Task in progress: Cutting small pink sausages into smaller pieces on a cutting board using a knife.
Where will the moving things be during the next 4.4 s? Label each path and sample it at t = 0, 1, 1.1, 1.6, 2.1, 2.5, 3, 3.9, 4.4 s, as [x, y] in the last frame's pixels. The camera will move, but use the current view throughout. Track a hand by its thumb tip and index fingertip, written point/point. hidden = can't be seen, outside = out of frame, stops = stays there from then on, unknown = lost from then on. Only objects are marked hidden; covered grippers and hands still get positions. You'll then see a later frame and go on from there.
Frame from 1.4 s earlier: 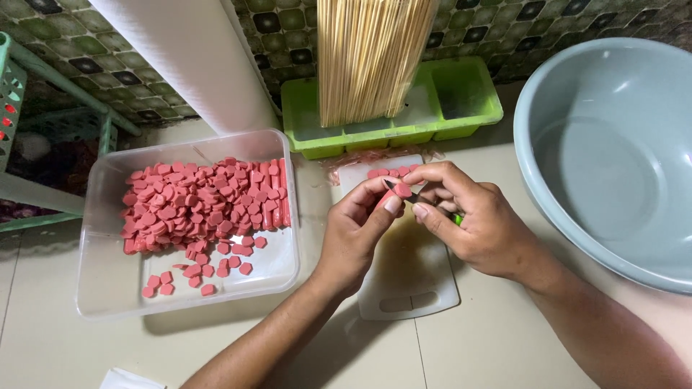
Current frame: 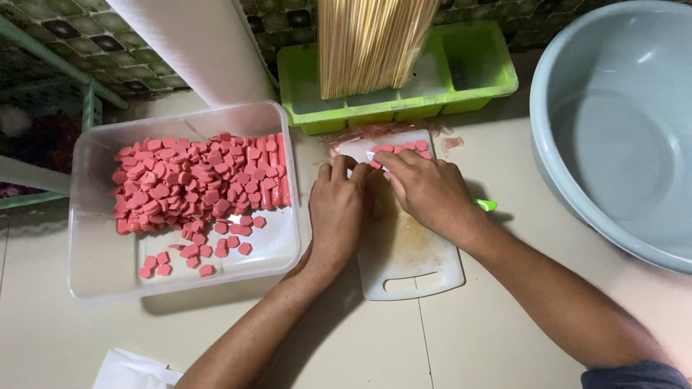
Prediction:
small knife with green handle: [416, 175] [426, 170] [427, 170] [423, 164] [432, 169] [438, 184] [437, 185] stops
pink sausage: hidden hidden hidden hidden [387, 176] [393, 155] [400, 156] [401, 163] [400, 163]
left hand: [364, 185]/[364, 173] [362, 191]/[364, 176] [362, 191]/[366, 175] [366, 181]/[366, 167] [401, 173]/[399, 148] [384, 157]/[392, 141] [395, 164]/[400, 142] [400, 171]/[406, 155] [400, 171]/[404, 157]
right hand: [390, 175]/[376, 156] [407, 174]/[394, 152] [406, 173]/[395, 152] [410, 166]/[398, 141] [426, 176]/[410, 140] [434, 189]/[416, 154] [435, 193]/[416, 156] [434, 203]/[417, 162] [431, 200]/[416, 162]

